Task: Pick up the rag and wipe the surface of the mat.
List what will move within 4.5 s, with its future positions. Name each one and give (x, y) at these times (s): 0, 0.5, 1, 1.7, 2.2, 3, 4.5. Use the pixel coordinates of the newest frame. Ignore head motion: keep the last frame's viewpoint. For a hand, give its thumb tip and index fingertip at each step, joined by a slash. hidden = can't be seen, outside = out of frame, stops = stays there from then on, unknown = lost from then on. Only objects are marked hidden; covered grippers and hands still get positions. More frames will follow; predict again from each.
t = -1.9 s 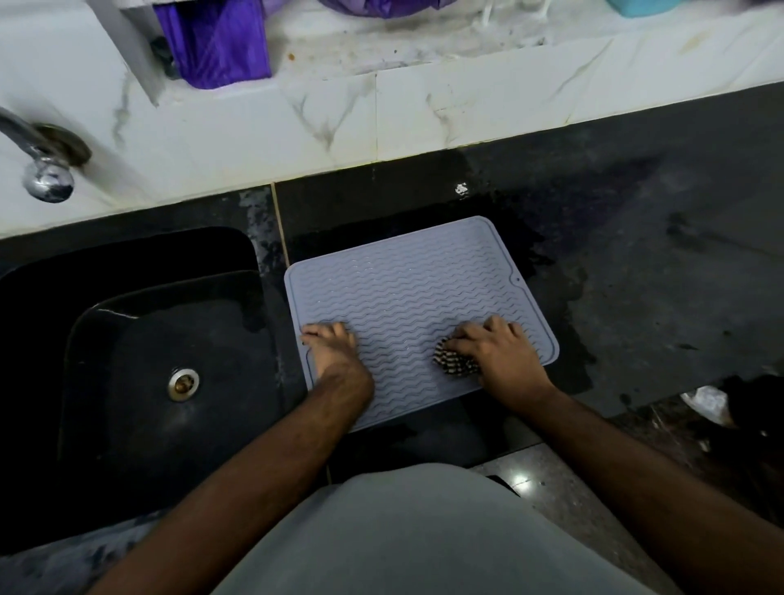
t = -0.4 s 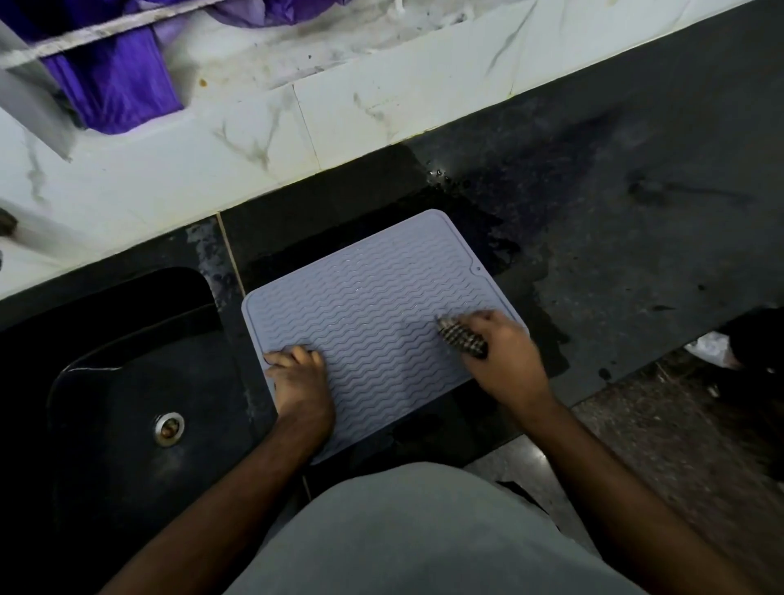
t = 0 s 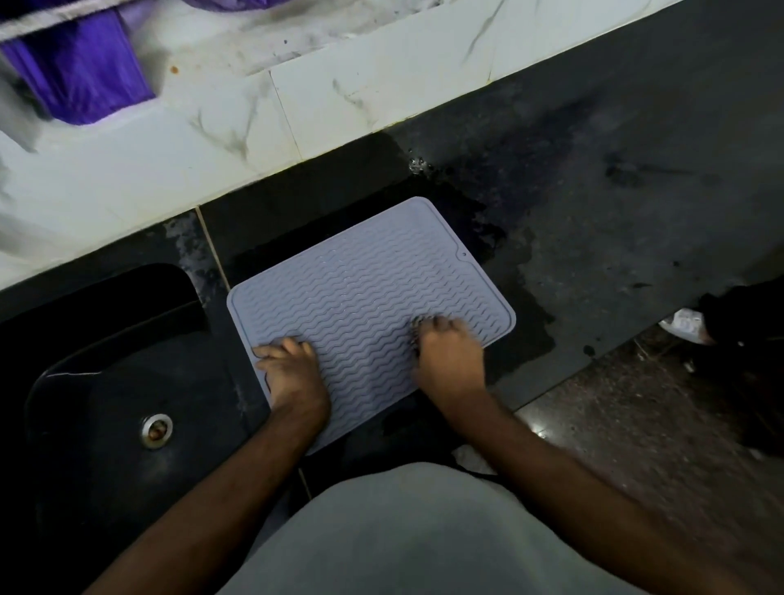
black and white checkered rag: (424, 331) (440, 336) (464, 305) (464, 321) (495, 294) (450, 320) (464, 346)
left hand: (302, 400)/(286, 340) (297, 409)/(288, 337) (290, 406)/(285, 340) (287, 392)/(282, 340) (298, 389)/(289, 333) (299, 388)/(284, 338) (304, 406)/(288, 338)
right hand: (423, 347)/(428, 326) (463, 328)/(438, 318) (490, 311)/(468, 288) (484, 322)/(460, 306) (513, 300)/(495, 282) (476, 324)/(447, 308) (494, 356)/(457, 341)

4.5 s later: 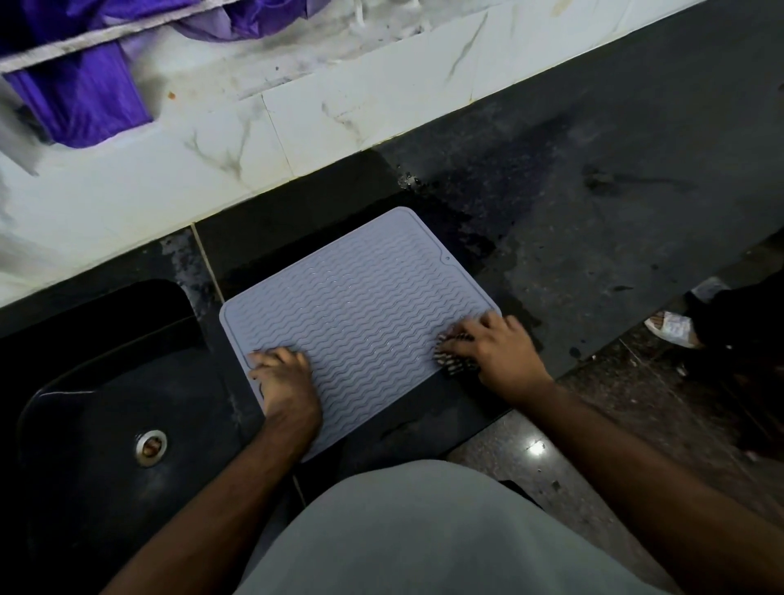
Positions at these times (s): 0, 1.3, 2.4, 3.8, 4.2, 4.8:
black and white checkered rag: (453, 351) (466, 317) (454, 296) (410, 325) (323, 386) (327, 376)
left hand: (298, 415)/(281, 348) (298, 405)/(280, 351) (286, 387)/(281, 350) (303, 443)/(279, 370) (306, 446)/(271, 368) (308, 447)/(274, 367)
right hand: (483, 360)/(446, 346) (494, 328)/(461, 302) (469, 297)/(460, 284) (422, 327)/(404, 315) (346, 386)/(314, 380) (348, 380)/(317, 359)

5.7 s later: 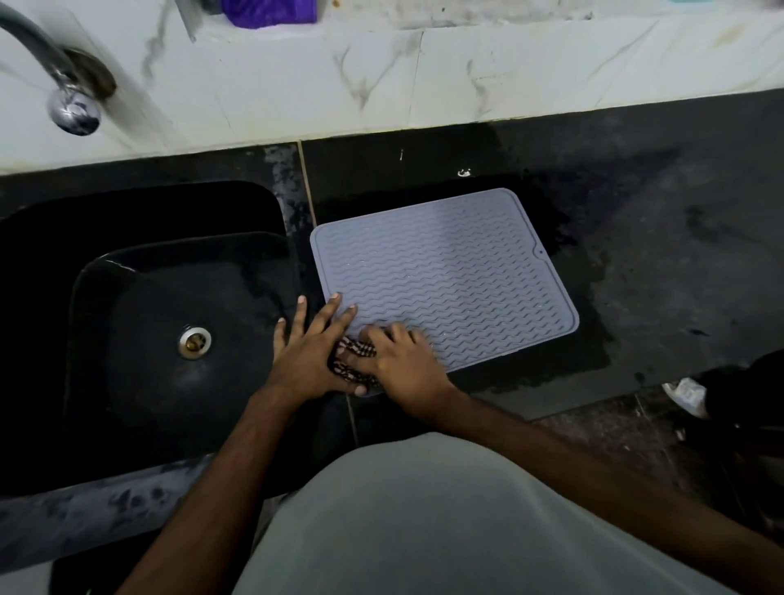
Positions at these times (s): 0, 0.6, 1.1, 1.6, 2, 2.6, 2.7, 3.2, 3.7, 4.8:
black and white checkered rag: (353, 359) (414, 335) (432, 357) (387, 379) (459, 360) (560, 325) (572, 322) (409, 301) (371, 297) (395, 252)
left hand: (368, 393)/(352, 303) (370, 394)/(352, 303) (366, 399)/(352, 303) (361, 386)/(351, 302) (363, 399)/(348, 304) (380, 341)/(375, 295) (377, 339)/(372, 301) (365, 358)/(345, 298) (360, 381)/(344, 306) (434, 342)/(394, 285)
right hand: (367, 384)/(344, 351) (436, 342)/(407, 324) (448, 362)/(425, 353) (414, 389)/(375, 370) (481, 362)/(452, 353) (582, 331)/(553, 319) (592, 337)/(567, 317) (429, 308)/(404, 288) (384, 298)/(355, 293) (411, 252)/(382, 245)

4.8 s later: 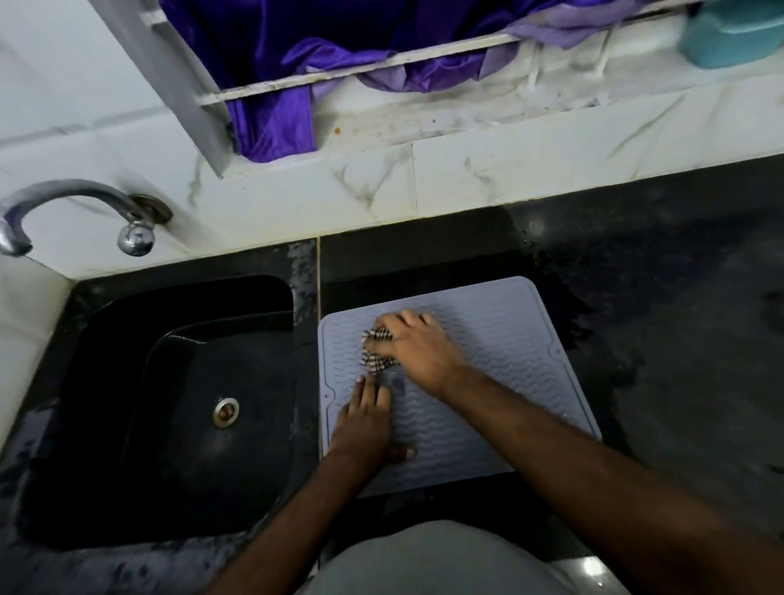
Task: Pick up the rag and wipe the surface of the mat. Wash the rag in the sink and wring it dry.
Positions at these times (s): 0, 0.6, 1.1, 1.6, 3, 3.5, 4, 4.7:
black and white checkered rag: (377, 350) (524, 318) (452, 329) (272, 407) (91, 408) (78, 440) (103, 448) (82, 428)
left hand: (414, 447)/(382, 380) (441, 412)/(410, 343) (423, 366)/(420, 359) (213, 391)/(281, 380) (16, 444)/(167, 424) (48, 405)/(75, 398) (45, 394)/(52, 381) (24, 399)/(50, 390)
right hand: (392, 351)/(366, 342) (536, 325)/(522, 311) (453, 346)/(457, 310) (260, 400)/(261, 385) (32, 355)/(66, 362) (94, 450)/(97, 422) (82, 424)/(109, 415) (87, 412)/(116, 375)

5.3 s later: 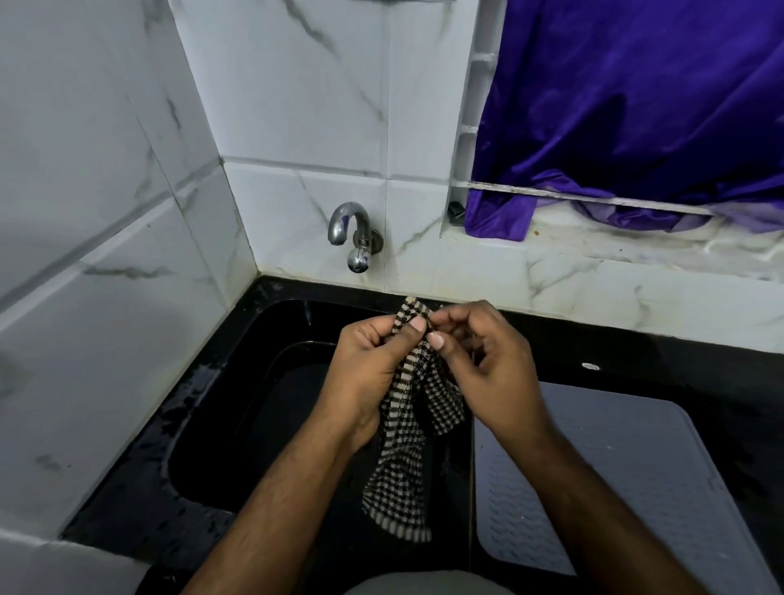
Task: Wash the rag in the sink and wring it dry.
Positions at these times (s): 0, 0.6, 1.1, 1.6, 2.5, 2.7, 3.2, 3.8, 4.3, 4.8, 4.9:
black and white checkered rag: (410, 411) (449, 356) (507, 392) (510, 391) (517, 306) (529, 315) (565, 252) (511, 277) (475, 276) (463, 319) (460, 328)
left hand: (418, 322)/(431, 324) (465, 269)/(470, 294) (491, 306)/(498, 293) (506, 297)/(516, 280) (506, 243)/(494, 238) (527, 247)/(514, 258) (553, 272)/(524, 304) (415, 248)/(410, 252) (367, 260)/(377, 272) (354, 262)/(360, 266) (353, 274)/(355, 273)
right hand: (434, 334)/(435, 314) (486, 379)/(487, 363) (505, 289)/(505, 269) (521, 269)/(523, 234) (532, 161)/(526, 159) (550, 135)/(544, 136) (595, 60)/(588, 61) (607, 121)/(599, 123) (595, 187)/(588, 192) (564, 228)/(560, 229) (550, 241)/(547, 243)

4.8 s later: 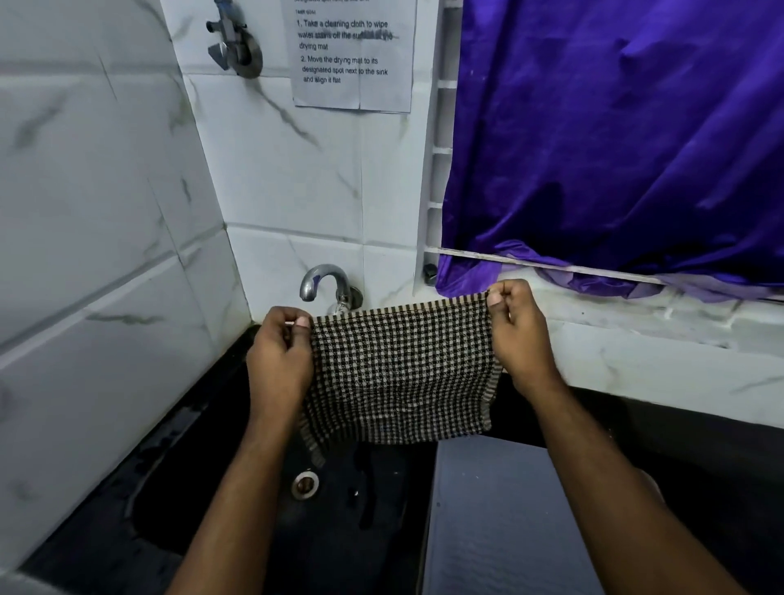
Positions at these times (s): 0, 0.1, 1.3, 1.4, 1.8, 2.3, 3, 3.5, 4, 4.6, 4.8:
black and white checkered rag: (399, 372) (399, 380) (393, 471) (392, 483) (390, 492) (392, 460) (383, 463) (370, 503) (386, 501) (387, 480) (388, 502)
left hand: (304, 318)/(308, 321) (305, 328)/(305, 327) (318, 478)/(325, 459) (322, 482)/(337, 474) (312, 525)/(315, 490) (316, 478)/(309, 453) (316, 466)/(320, 469) (362, 458)/(357, 482) (327, 443)/(372, 473) (347, 458)/(355, 469) (347, 466)/(352, 483)
right hand: (493, 294)/(491, 295) (485, 305)/(483, 306) (452, 423)/(447, 416) (436, 432)/(431, 432) (445, 465)/(429, 437) (446, 422)/(441, 403) (449, 397)/(447, 407) (375, 442)/(381, 439) (368, 485)/(358, 453) (398, 421)/(398, 400) (397, 440)/(399, 415)

